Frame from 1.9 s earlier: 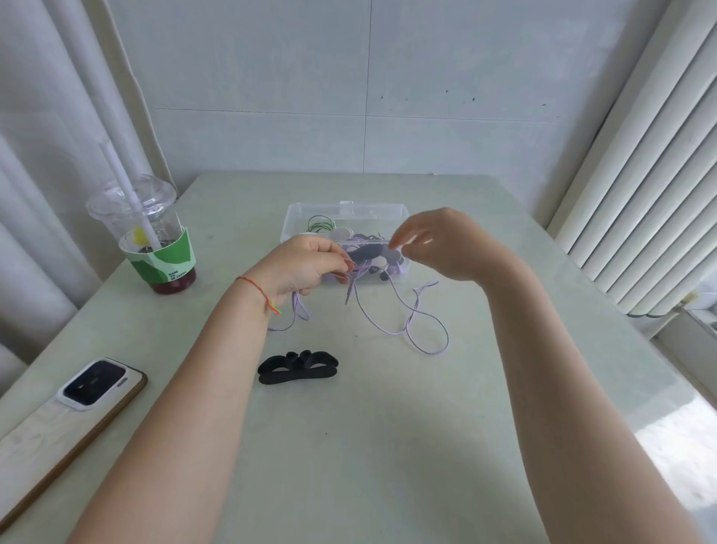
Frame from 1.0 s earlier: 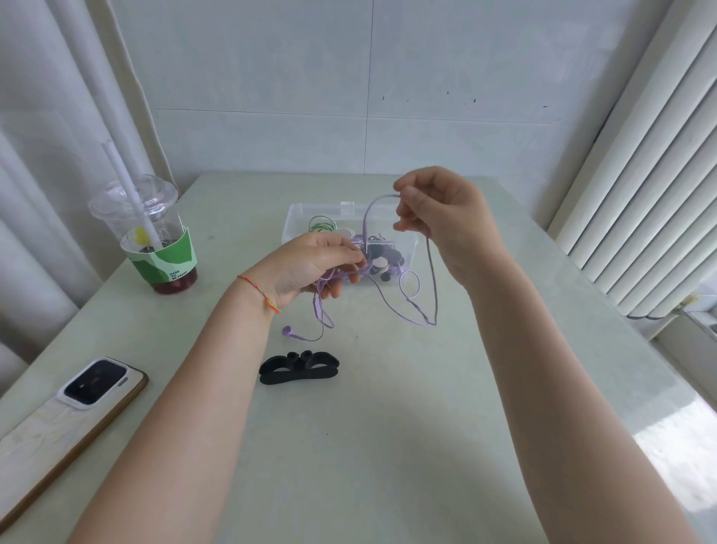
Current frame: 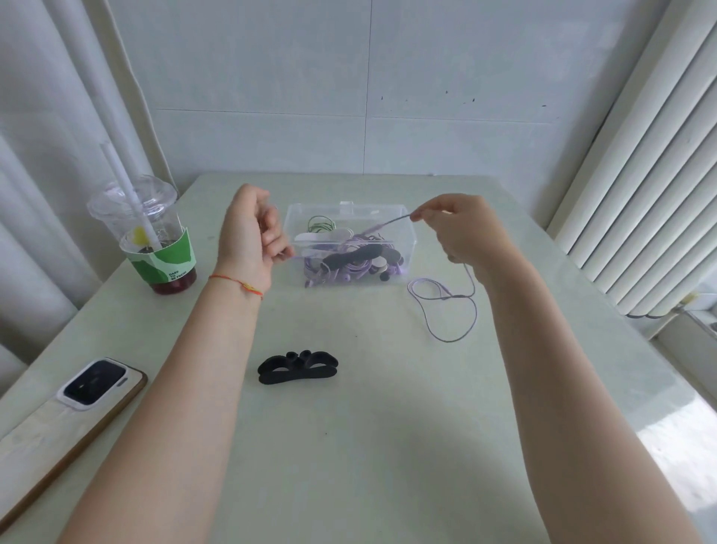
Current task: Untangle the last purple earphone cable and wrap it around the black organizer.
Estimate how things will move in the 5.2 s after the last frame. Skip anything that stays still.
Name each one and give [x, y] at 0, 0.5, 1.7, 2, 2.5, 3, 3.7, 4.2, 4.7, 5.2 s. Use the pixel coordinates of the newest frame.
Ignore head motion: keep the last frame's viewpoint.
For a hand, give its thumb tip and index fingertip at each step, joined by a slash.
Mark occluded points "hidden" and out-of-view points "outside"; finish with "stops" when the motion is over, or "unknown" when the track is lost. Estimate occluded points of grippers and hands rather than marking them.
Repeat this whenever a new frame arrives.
purple wired earphones: [387, 224] [373, 225] [367, 231] [393, 215] [388, 220] [377, 223] [363, 256] [356, 243] [344, 236] [334, 232]
left hand: [270, 199]/[270, 220] [307, 235]/[286, 257] [309, 201]/[309, 221] [337, 275]/[328, 267] [355, 235]/[351, 256] [362, 241]/[370, 262] [360, 248]/[357, 269] [358, 216]/[376, 211] [344, 216]/[358, 209] [335, 212]/[345, 202]
right hand: [432, 215]/[413, 220] [401, 220]/[384, 225] [391, 234]/[392, 246] [407, 205]/[408, 223] [414, 195]/[414, 209] [395, 200]/[395, 213] [371, 251]/[364, 254] [385, 232]/[379, 246] [354, 261]/[362, 278] [355, 275]/[354, 284]

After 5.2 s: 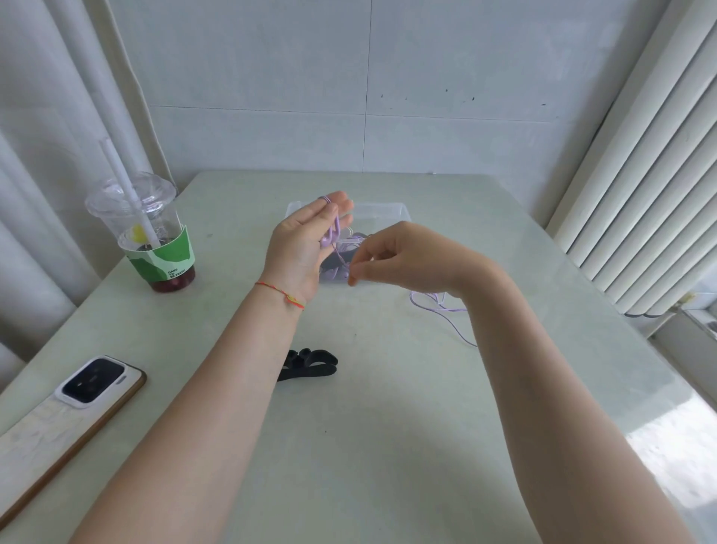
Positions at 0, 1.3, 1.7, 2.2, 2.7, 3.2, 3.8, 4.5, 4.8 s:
purple wired earphones: [334, 230] [336, 240] [325, 241] [341, 227] [340, 243] [355, 240] [349, 234] [357, 256] [357, 244]
left hand: [335, 209]/[345, 200] [333, 222]/[344, 218] [318, 222]/[329, 216] [332, 212]/[337, 203] [333, 234]/[348, 232] [364, 211]/[382, 214] [347, 219]/[354, 206] [372, 218]/[375, 252] [371, 217]/[374, 248]
right hand: [355, 273]/[354, 282] [365, 256]/[354, 266] [380, 253]/[366, 263] [349, 287]/[344, 299] [383, 235]/[368, 245] [389, 226]/[382, 239] [350, 273]/[374, 290] [382, 223]/[378, 236] [376, 219]/[377, 227]

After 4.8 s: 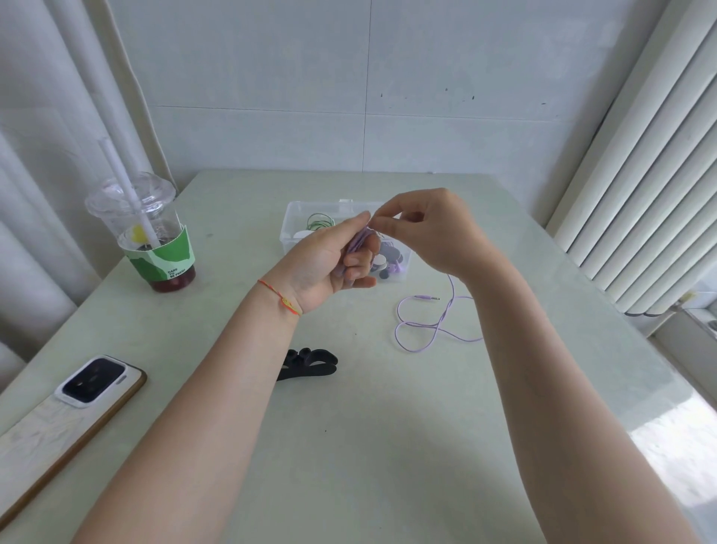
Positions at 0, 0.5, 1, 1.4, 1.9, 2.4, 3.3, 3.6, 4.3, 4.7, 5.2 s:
purple wired earphones: [356, 243] [354, 230] [351, 232] [349, 231] [363, 249] [370, 240] [387, 256] [322, 237] [365, 247] [341, 218] [347, 234]
left hand: [371, 216]/[374, 248] [363, 207]/[387, 217] [345, 204]/[359, 195] [349, 216]/[357, 205] [371, 246]/[380, 247] [370, 224]/[372, 243] [370, 236]/[363, 259] [306, 222]/[310, 231] [363, 232]/[358, 255] [339, 198]/[359, 189] [350, 210]/[359, 210]
right hand: [375, 218]/[376, 226] [381, 219]/[373, 235] [363, 267]/[351, 281] [355, 277]/[344, 288] [389, 233]/[382, 242] [382, 217]/[388, 225] [385, 238]/[364, 221] [398, 251]/[405, 259] [378, 246]/[374, 242] [366, 255]/[361, 276] [363, 267]/[365, 279]

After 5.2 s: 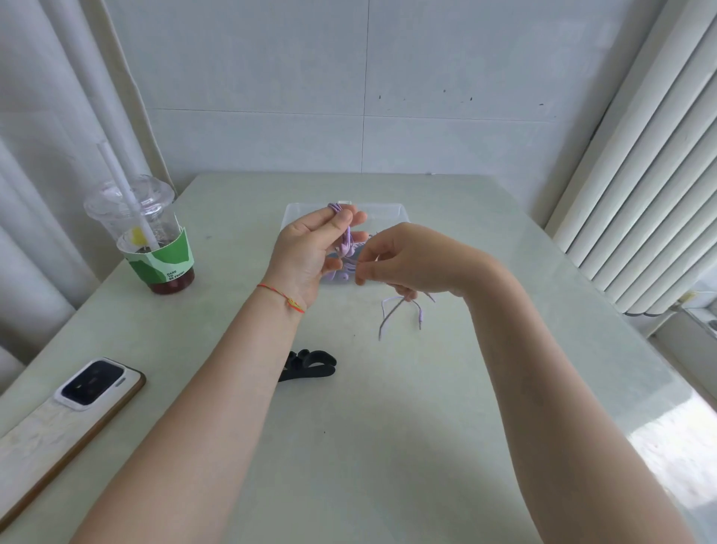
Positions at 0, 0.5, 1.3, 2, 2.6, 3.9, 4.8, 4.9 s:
purple wired earphones: [345, 236] [346, 244] [307, 246] [360, 240] [339, 232] [361, 252] stops
left hand: [348, 212]/[357, 211] [350, 222]/[359, 230] [292, 231]/[286, 238] [350, 219]/[346, 235] [333, 199]/[351, 197] [356, 229]/[345, 247] [351, 235]/[339, 250] [352, 236]/[339, 250]
right hand: [361, 268]/[363, 281] [354, 273]/[347, 289] [455, 243]/[448, 257] [380, 231]/[374, 245] [374, 272]/[365, 290] [395, 241]/[399, 248] [366, 243]/[369, 252] [378, 252]/[376, 259]

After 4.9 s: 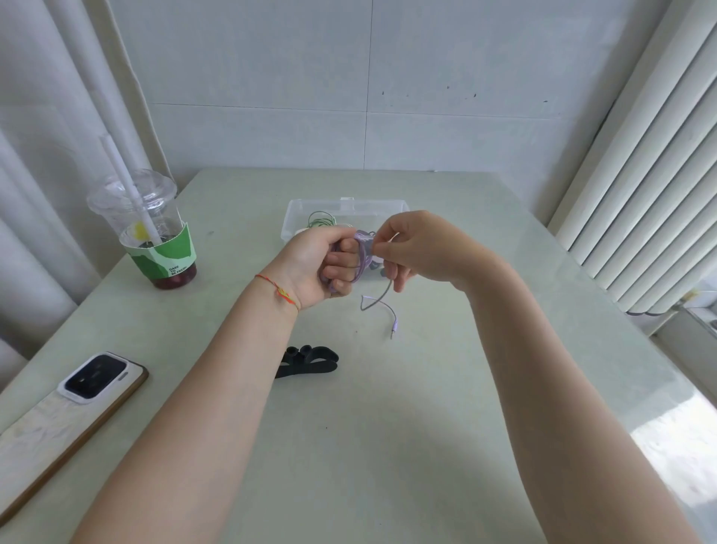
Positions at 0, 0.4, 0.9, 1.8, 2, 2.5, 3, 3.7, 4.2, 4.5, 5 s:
purple wired earphones: [362, 254] [349, 234] [347, 228] [356, 226] [346, 233] [356, 264] [354, 269] [361, 262] [370, 268] [366, 289] [369, 296]
black cable organizer: [304, 361] [304, 361] [304, 361] [304, 361] [304, 361] [304, 361] [304, 361] [304, 361] [324, 315] [334, 319] [347, 325]
left hand: [355, 232]/[341, 247] [349, 204]/[362, 203] [339, 198]/[354, 195] [348, 203]/[371, 195] [339, 206]/[357, 203] [371, 230]/[382, 255] [363, 247]/[375, 267] [327, 235]/[334, 240] [328, 299]/[325, 279] [333, 296]/[335, 293] [348, 324]/[353, 307]
right hand: [381, 248]/[379, 255] [374, 247]/[364, 258] [364, 261]/[356, 275] [377, 248]/[367, 262] [368, 266]/[358, 279] [370, 237]/[388, 243] [368, 249]/[367, 243] [370, 239]/[361, 238] [384, 255]/[381, 253] [378, 280]/[372, 283] [379, 287]/[368, 289]

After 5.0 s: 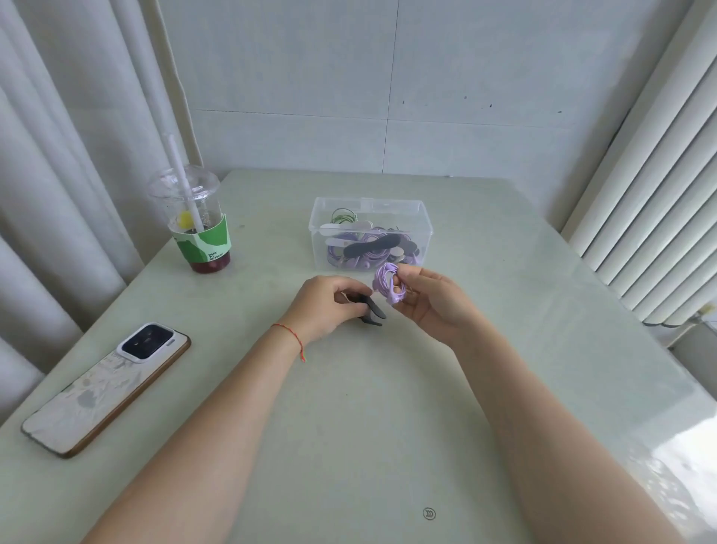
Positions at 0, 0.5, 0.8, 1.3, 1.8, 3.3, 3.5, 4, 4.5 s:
purple wired earphones: [388, 283] [378, 309] [380, 298] [394, 301] [385, 299] [383, 298] [383, 297] [378, 290] [377, 286]
black cable organizer: [366, 308] [355, 302] [361, 313] [364, 287] [369, 306] [373, 309] [374, 307] [373, 300] [371, 294]
left hand: [367, 308]/[372, 293] [365, 302]/[359, 299] [368, 299]/[362, 303] [366, 288]/[360, 286] [376, 296]/[390, 279] [379, 304]/[390, 299] [382, 302]/[391, 293] [378, 296]/[379, 278] [376, 287]/[378, 268]
right hand: [397, 275]/[387, 276] [384, 291]/[381, 291] [388, 279]/[386, 278] [399, 282]/[393, 281] [385, 280]/[376, 278] [386, 284]/[375, 284] [389, 283]/[382, 278] [395, 278]/[389, 275] [390, 277]/[384, 267]

